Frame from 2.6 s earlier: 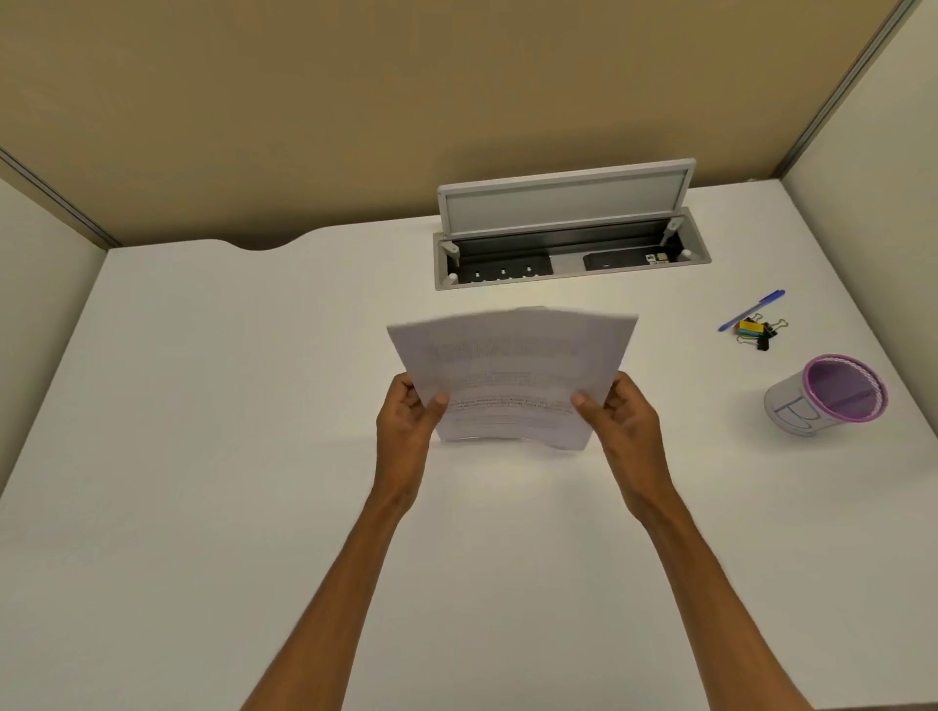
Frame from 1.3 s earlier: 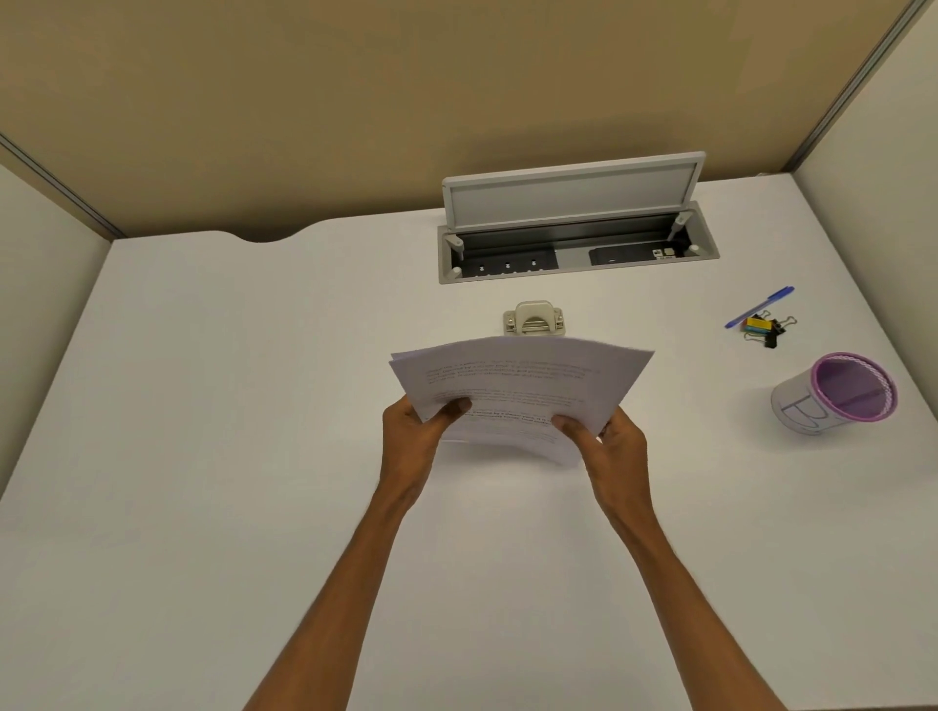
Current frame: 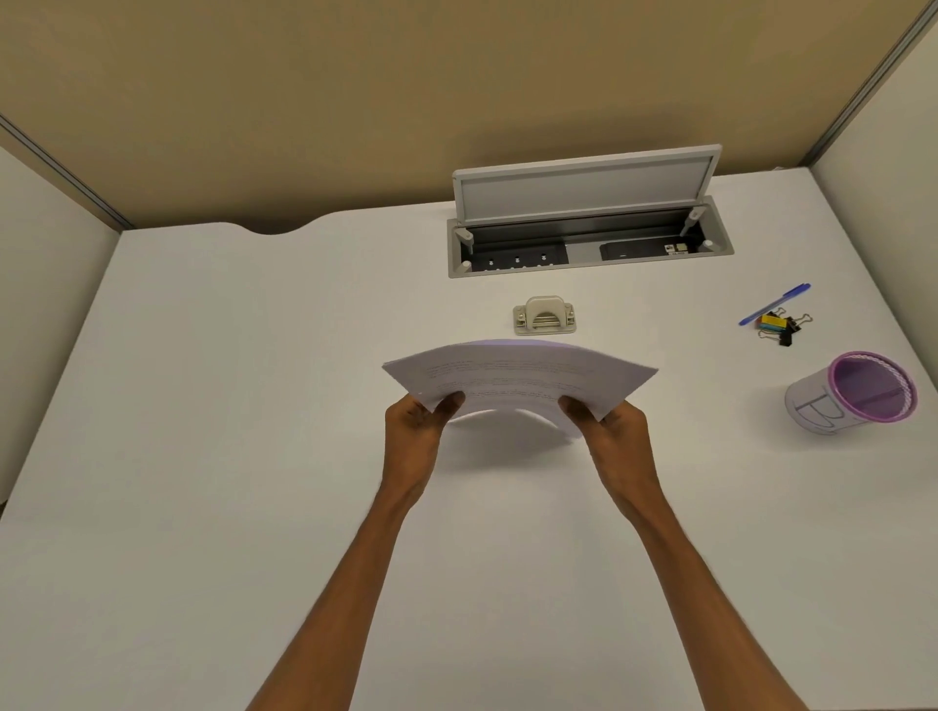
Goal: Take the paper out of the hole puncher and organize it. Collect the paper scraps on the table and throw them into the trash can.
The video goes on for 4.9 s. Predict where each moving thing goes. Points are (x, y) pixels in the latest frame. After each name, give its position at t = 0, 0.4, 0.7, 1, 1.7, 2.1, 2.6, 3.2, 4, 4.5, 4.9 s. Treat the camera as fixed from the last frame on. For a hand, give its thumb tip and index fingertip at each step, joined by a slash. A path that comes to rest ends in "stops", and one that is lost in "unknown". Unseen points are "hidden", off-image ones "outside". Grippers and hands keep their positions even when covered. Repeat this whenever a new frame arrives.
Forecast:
stack of printed white paper: (517, 380) (515, 355) (479, 333) (429, 370) (322, 414) (327, 417) stops
left hand: (459, 398)/(456, 380) (454, 374)/(453, 360) (423, 348)/(416, 339) (349, 364)/(359, 363) (249, 410)/(253, 408) (255, 411)/(259, 409) (259, 418)/(253, 407) (266, 420)/(248, 406) (440, 459)/(443, 420) (461, 458)/(447, 419) (468, 434)/(453, 399)
right hand: (567, 399)/(566, 386) (571, 380)/(567, 361) (536, 344)/(539, 332) (476, 365)/(486, 352) (358, 405)/(371, 391) (370, 405)/(381, 395) (379, 410)/(385, 395) (386, 409)/(395, 399) (463, 441)/(489, 411) (458, 429)/(481, 396) (491, 436)/(521, 401)

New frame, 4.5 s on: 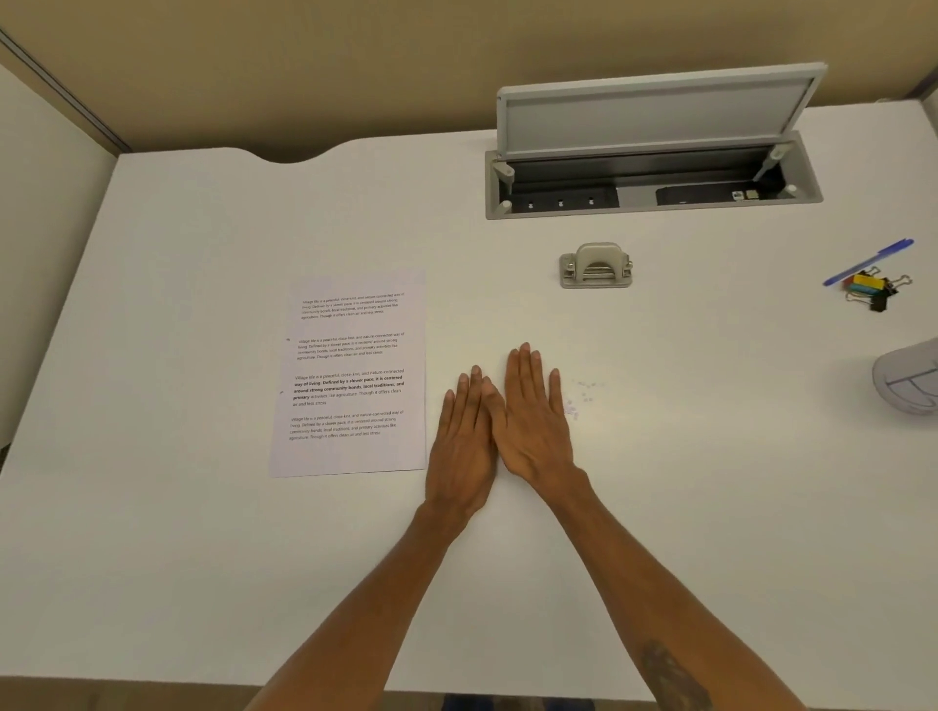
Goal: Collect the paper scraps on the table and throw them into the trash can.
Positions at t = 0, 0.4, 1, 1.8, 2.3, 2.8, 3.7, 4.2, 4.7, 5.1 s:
small white paper scraps: (577, 403) (585, 401) (597, 398) hidden hidden (598, 397) (585, 395) (591, 393) (588, 383) hidden
left hand: (497, 421)/(483, 378) (506, 396)/(491, 357) stops
right hand: (498, 389)/(522, 354) (537, 399)/(570, 362) (546, 432)/(561, 383) (584, 391)/(589, 356) (614, 412)/(601, 389) (602, 407)/(615, 393) (584, 399)/(575, 392) (598, 406)/(603, 383) (597, 391)/(593, 376) (579, 410)/(575, 403)

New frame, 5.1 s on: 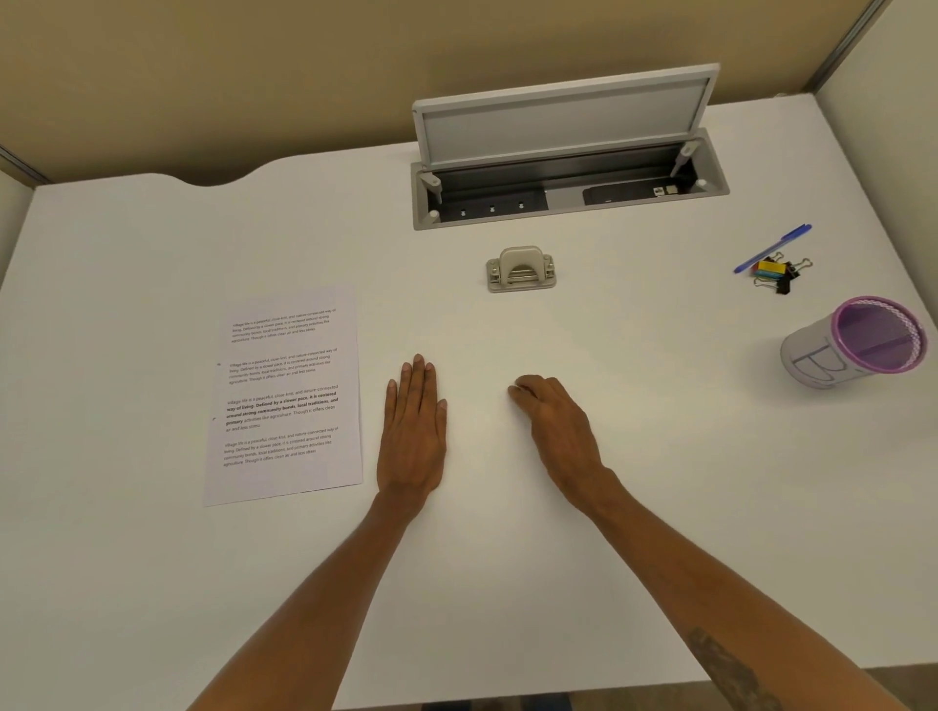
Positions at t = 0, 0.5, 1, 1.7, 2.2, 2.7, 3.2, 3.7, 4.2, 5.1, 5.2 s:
small white paper scraps: hidden hidden hidden (536, 391) (539, 387) (546, 379) (617, 348) (848, 321) (537, 395) stops
left hand: (435, 403)/(423, 368) (436, 403)/(423, 365) (441, 401)/(424, 364) (443, 402)/(424, 367) (444, 402)/(424, 366) (447, 400)/(429, 361) (489, 398)/(454, 355) stops
right hand: (506, 412)/(504, 405) (549, 412)/(523, 401) (542, 409)/(527, 399) (566, 403)/(542, 388) (546, 381)/(543, 370) (558, 377)/(556, 367) (648, 351)/(646, 339) (884, 320)/(882, 308) (923, 333)/(904, 321) (768, 330)/(756, 314) (692, 348)/(680, 335)

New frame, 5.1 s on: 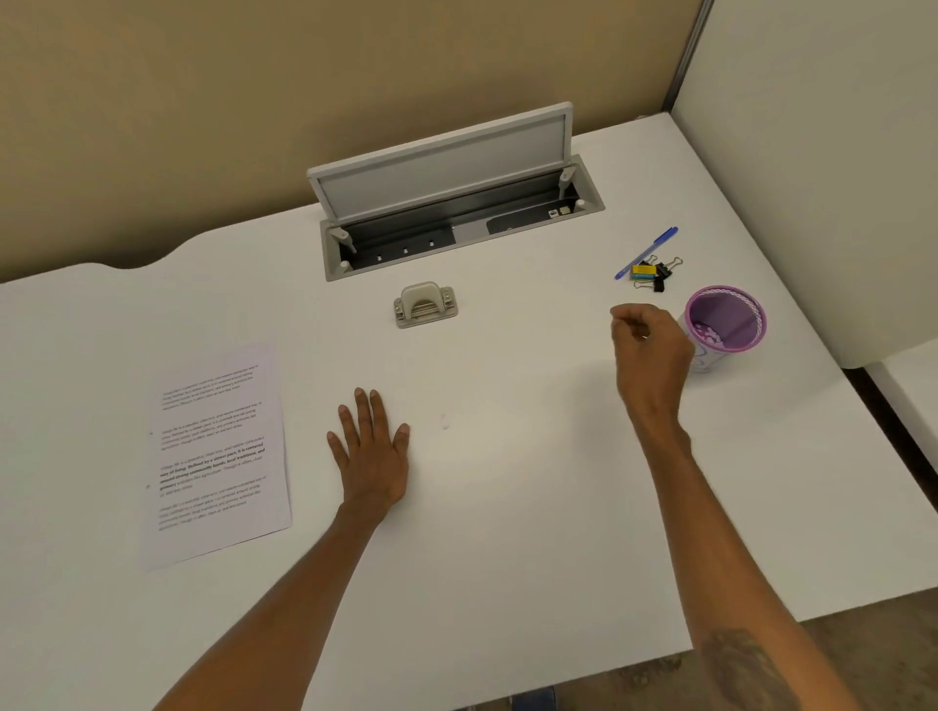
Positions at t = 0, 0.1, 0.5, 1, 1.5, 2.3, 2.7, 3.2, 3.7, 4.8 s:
small white paper scraps: (444, 422) (444, 422) (444, 422) (444, 422) (444, 422) (437, 417) (432, 418) (445, 411) (465, 409) (469, 414)
left hand: (400, 427)/(369, 394) (400, 427)/(368, 395) (391, 439)/(365, 401) (389, 438)/(365, 403) (389, 438)/(362, 403) (397, 435)/(394, 410) (405, 425)/(399, 411) (424, 417)/(426, 411) (423, 416)/(429, 420) (422, 406)/(426, 399)
right hand: (618, 330)/(608, 317) (561, 354)/(551, 344) (465, 429)/(456, 415) (461, 400)/(455, 386) (466, 412)/(457, 400) (444, 423)/(442, 409) (437, 416)/(434, 411) (465, 405)/(458, 407) stops

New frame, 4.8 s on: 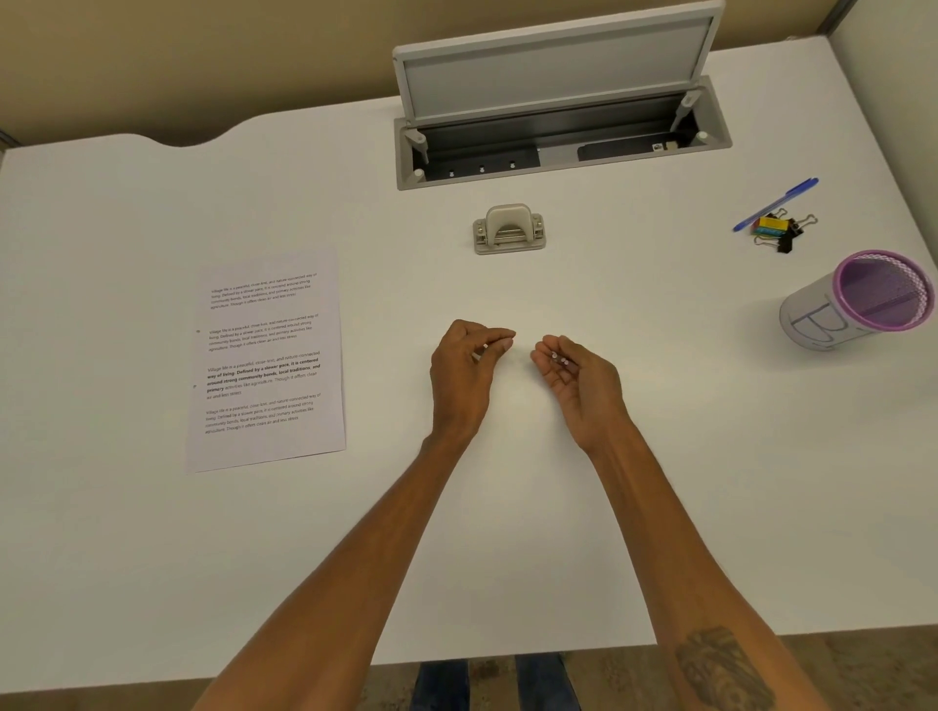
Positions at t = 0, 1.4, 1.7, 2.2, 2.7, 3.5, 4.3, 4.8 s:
small white paper scraps: (557, 359) (560, 359) (574, 360) (569, 360) (575, 365) (562, 363) (616, 378) hidden
left hand: (505, 343)/(510, 336) (518, 351)/(522, 345) (515, 359)/(513, 354) (514, 358)/(515, 359) (514, 352)/(523, 356) (544, 351)/(547, 343) (484, 352)/(489, 350) (536, 381)/(515, 333)
right hand: (559, 344)/(549, 343) (568, 344)/(552, 344) (579, 344)/(562, 344) (573, 346)/(556, 346) (579, 348)/(562, 350) (559, 344)/(557, 334) (610, 350)/(605, 345) (624, 333)/(622, 323)

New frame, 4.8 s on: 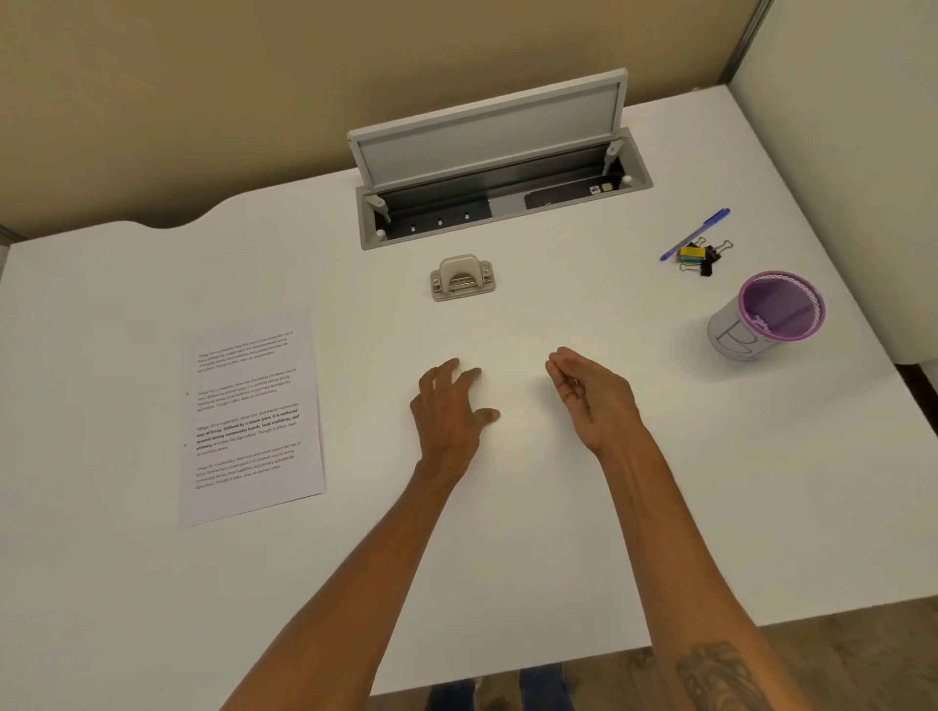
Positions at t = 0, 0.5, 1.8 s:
left hand: (494, 412)/(472, 369) (504, 422)/(455, 339) (505, 424)/(460, 339)
right hand: (560, 363)/(560, 354) (763, 283)/(756, 283) (820, 278)/(785, 268)

